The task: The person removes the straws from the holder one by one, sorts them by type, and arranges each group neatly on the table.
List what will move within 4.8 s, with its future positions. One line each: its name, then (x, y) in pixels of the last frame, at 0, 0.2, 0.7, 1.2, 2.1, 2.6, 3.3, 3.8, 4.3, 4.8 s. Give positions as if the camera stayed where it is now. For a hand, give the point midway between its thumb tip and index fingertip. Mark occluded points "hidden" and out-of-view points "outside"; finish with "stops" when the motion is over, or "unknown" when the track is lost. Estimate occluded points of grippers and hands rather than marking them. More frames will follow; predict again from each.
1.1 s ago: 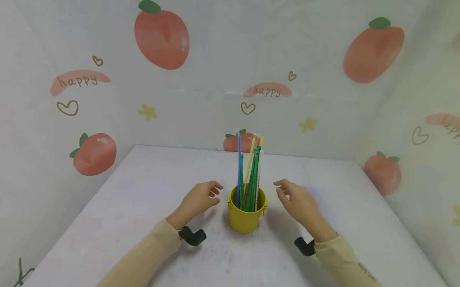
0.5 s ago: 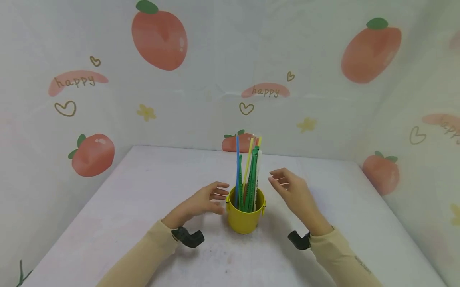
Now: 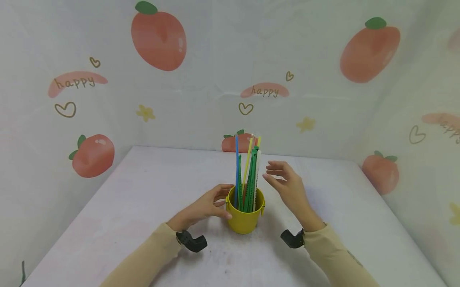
white paper-wrapped straw: (257, 180) (257, 180) (257, 180) (255, 183) (257, 180) (256, 181) (258, 179) (270, 168) (297, 155) (287, 178)
right hand: (264, 170) (264, 170) (260, 172) (255, 177) (254, 177) (254, 178) (258, 175) (272, 160) (307, 141) (293, 157)

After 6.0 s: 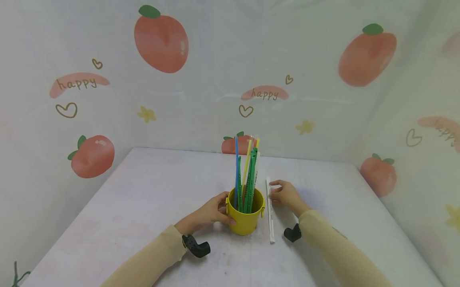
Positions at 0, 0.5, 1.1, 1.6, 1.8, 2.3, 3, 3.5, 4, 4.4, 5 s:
right hand: (268, 192) (267, 194) (267, 195) (267, 195) (268, 194) (270, 179) (261, 167) (255, 172) (254, 174) (254, 175) (257, 171)

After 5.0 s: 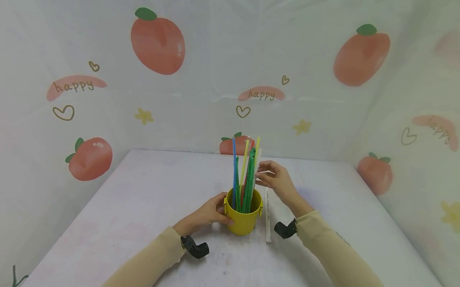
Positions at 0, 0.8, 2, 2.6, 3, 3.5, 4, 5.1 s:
white paper-wrapped straw: (255, 177) (261, 171) (293, 146) (297, 159) (288, 176) (280, 194) (276, 205) (274, 211)
right hand: (255, 171) (262, 164) (306, 132) (308, 141) (295, 156) (283, 172) (276, 183) (271, 192)

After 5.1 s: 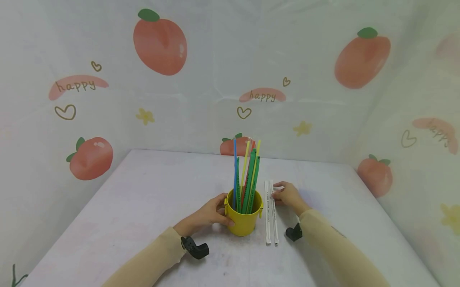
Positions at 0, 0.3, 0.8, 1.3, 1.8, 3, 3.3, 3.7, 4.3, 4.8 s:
right hand: (271, 193) (271, 193) (272, 194) (271, 194) (271, 194) (273, 174) (270, 167) (260, 171) (255, 176) (253, 177)

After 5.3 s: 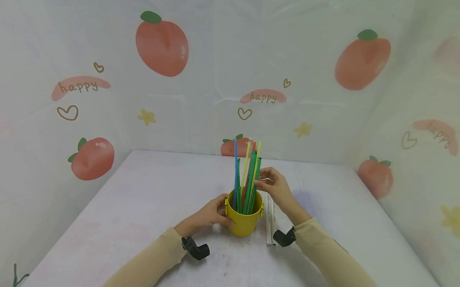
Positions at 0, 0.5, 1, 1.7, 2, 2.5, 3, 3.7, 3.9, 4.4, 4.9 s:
green wrapped straw: (255, 186) (259, 183) (269, 172) (290, 156) (293, 168) (293, 189) (287, 205) (283, 212) (281, 214) stops
right hand: (255, 179) (260, 174) (274, 158) (296, 136) (298, 147) (296, 167) (288, 181) (280, 190) (279, 193) stops

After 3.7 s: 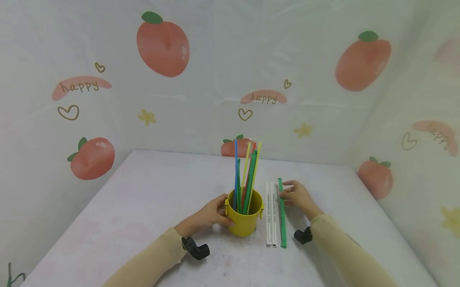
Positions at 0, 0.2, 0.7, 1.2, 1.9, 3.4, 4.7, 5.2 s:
right hand: (280, 190) (279, 193) (278, 196) (277, 196) (278, 196) (280, 183) (256, 173) (253, 175)

